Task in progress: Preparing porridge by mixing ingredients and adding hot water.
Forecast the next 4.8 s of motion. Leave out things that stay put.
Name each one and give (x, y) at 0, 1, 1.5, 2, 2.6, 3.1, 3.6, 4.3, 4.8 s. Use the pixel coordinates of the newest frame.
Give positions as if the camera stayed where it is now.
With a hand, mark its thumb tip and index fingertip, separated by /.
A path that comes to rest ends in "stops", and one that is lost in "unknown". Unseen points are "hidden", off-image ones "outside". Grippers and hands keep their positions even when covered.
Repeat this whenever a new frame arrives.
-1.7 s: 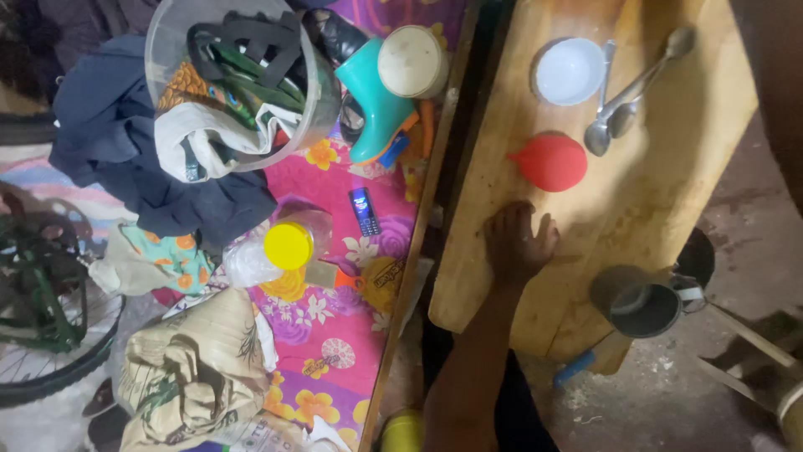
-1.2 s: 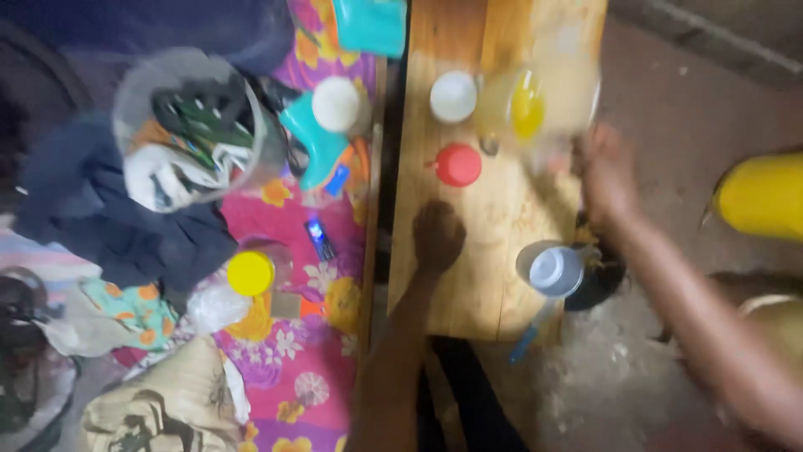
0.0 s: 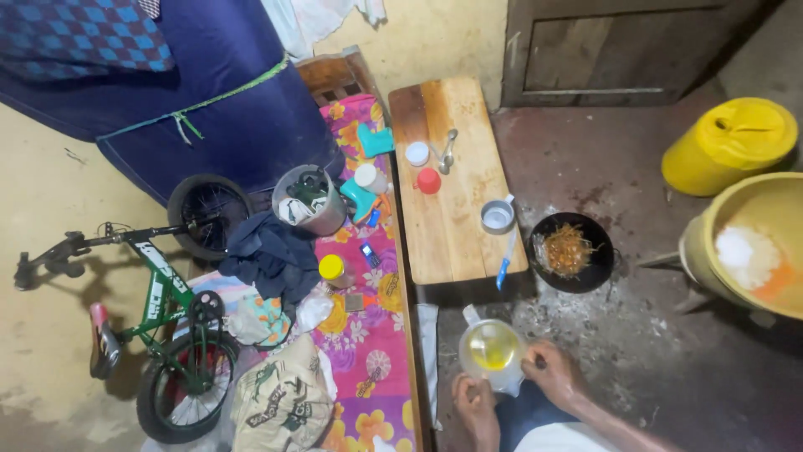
clear plastic measuring jug: (491, 353) outside outside outside outside outside outside outside outside
left hand: (485, 378)/(481, 384) (760, 398)/(749, 385) outside outside outside outside outside outside outside
right hand: (527, 364)/(533, 366) outside outside outside outside outside outside outside outside

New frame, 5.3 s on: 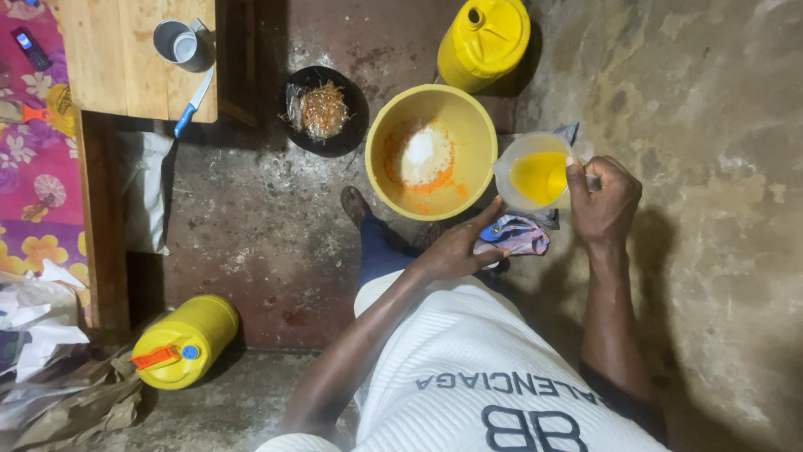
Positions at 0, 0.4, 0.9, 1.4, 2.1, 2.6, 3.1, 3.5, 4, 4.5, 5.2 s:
right hand: (571, 160)/(589, 184) (577, 156)/(596, 181) (581, 150)/(600, 177) (585, 149)/(605, 180) (586, 147)/(607, 177) (586, 146)/(607, 177) (586, 144)/(608, 175) (587, 144)/(608, 177) (595, 148)/(610, 178) (600, 165)/(609, 194) (605, 158)/(604, 192)

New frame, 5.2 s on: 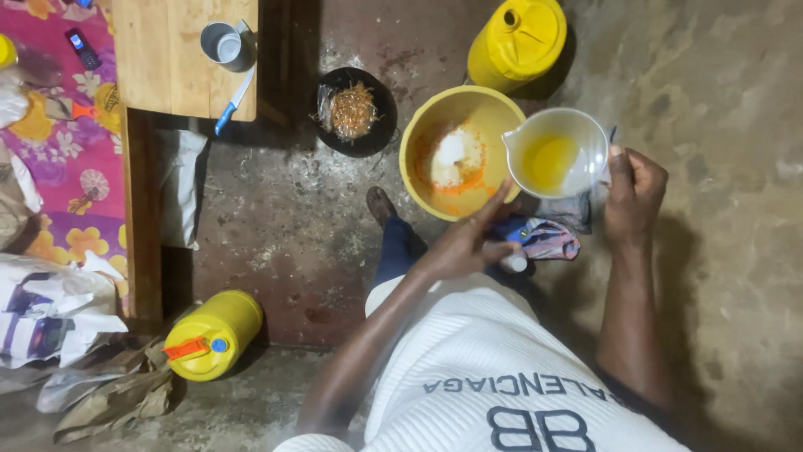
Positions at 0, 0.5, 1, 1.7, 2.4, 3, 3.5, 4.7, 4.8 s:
clear plastic measuring jug: (555, 154) (529, 150) (426, 196) (346, 304) (231, 374) (139, 342) (175, 309) (165, 325) (165, 324)
blue jerrycan cap: (218, 345) (218, 345) (218, 345) (218, 345) (218, 345) (218, 345) (218, 345) (223, 323) (217, 322)
left hand: (518, 250)/(503, 175) (512, 241)/(486, 186) (446, 273)/(407, 244) (363, 388)/(333, 361) (267, 405)/(259, 388) (187, 368)/(193, 353) (240, 333)/(241, 333) (221, 327)/(227, 331) (213, 327)/(220, 330)
right hand: (615, 149)/(615, 184) (586, 144)/(575, 169) (457, 168)/(468, 182) (365, 287)/(374, 284) (228, 348)/(257, 343) (129, 329)/(155, 315) (165, 294)/(186, 289) (159, 312)/(173, 308) (158, 310)/(173, 305)

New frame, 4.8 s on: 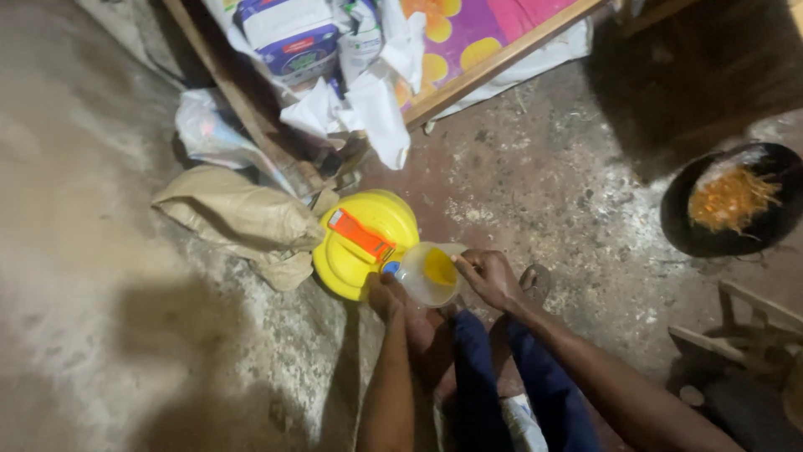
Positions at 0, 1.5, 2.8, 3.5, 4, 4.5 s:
clear plastic measuring jug: (430, 272) (459, 278) (408, 295) (400, 291) (396, 294) (393, 292)
blue jerrycan cap: (391, 269) (371, 285) (366, 313) stops
left hand: (385, 270)/(382, 276) (396, 277)/(373, 269) (380, 310)/(355, 310) stops
right hand: (456, 260)/(460, 266) (489, 260)/(488, 264) (417, 289)/(446, 287) (404, 301)/(429, 295) (399, 309)/(419, 299) (392, 314)/(412, 304)

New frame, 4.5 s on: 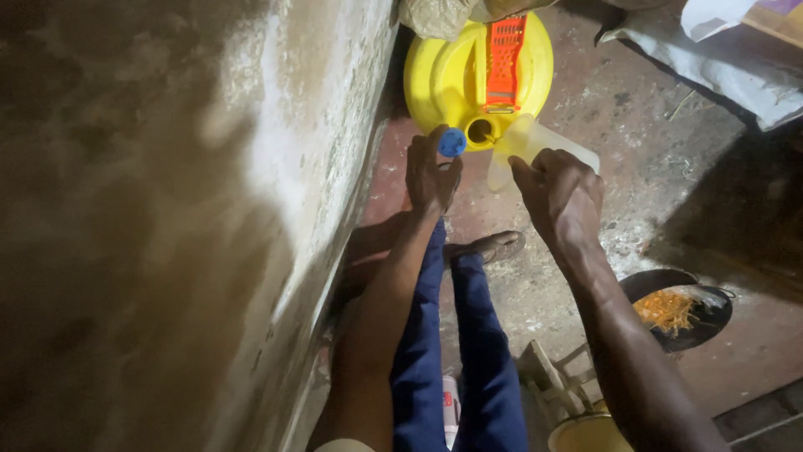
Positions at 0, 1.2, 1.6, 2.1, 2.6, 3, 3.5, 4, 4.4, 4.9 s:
clear plastic measuring jug: (542, 153) (542, 153) (550, 158) (551, 160) (543, 159) (520, 155) (510, 165) (525, 175) stops
blue jerrycan cap: (452, 142) (455, 140) (455, 140) (454, 140) (450, 139) (448, 144) (455, 140) (454, 130) (451, 125) (449, 119)
left hand: (456, 158)/(442, 127) (461, 158)/(448, 124) (460, 159)/(449, 124) (460, 157)/(447, 123) (456, 158)/(445, 123) (448, 158)/(444, 138) (463, 155)/(451, 123) (459, 145)/(450, 115) (455, 136)/(448, 108) (456, 140)/(450, 107)
right hand: (514, 165)/(535, 180) (497, 164)/(519, 174) (497, 179)/(523, 191) (493, 189)/(523, 202) (488, 192)/(515, 202) (486, 175)/(506, 185) (525, 195)/(530, 198) (537, 206)/(540, 210) stops

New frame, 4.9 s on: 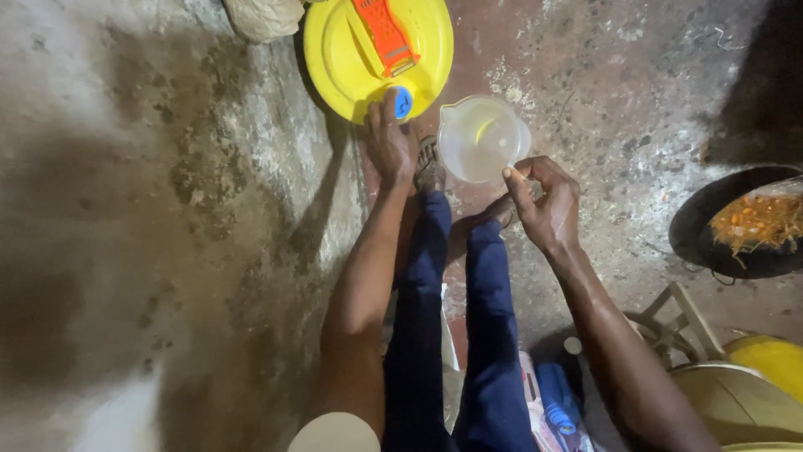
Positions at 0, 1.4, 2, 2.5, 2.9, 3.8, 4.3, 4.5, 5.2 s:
clear plastic measuring jug: (484, 138) (488, 138) (485, 139) (490, 143) (485, 148) (543, 150) (629, 174) (717, 222) outside
blue jerrycan cap: (398, 102) (398, 98) (397, 98) (397, 99) (396, 102) (433, 85) stops
left hand: (415, 120)/(392, 89) (408, 117)/(395, 94) (417, 118)/(400, 92) (408, 118)/(397, 92) (400, 137)/(400, 105) (374, 134)/(390, 112) (513, 195)/(531, 159) (584, 228)/(620, 189) (675, 444)/(732, 427)
right hand: (508, 171)/(515, 175) (512, 173)/(518, 179) (509, 173)/(513, 179) (512, 178)/(518, 183) (510, 180)/(514, 186) (557, 191)/(557, 196) (609, 201)/(608, 207) (678, 247)/(672, 250) outside

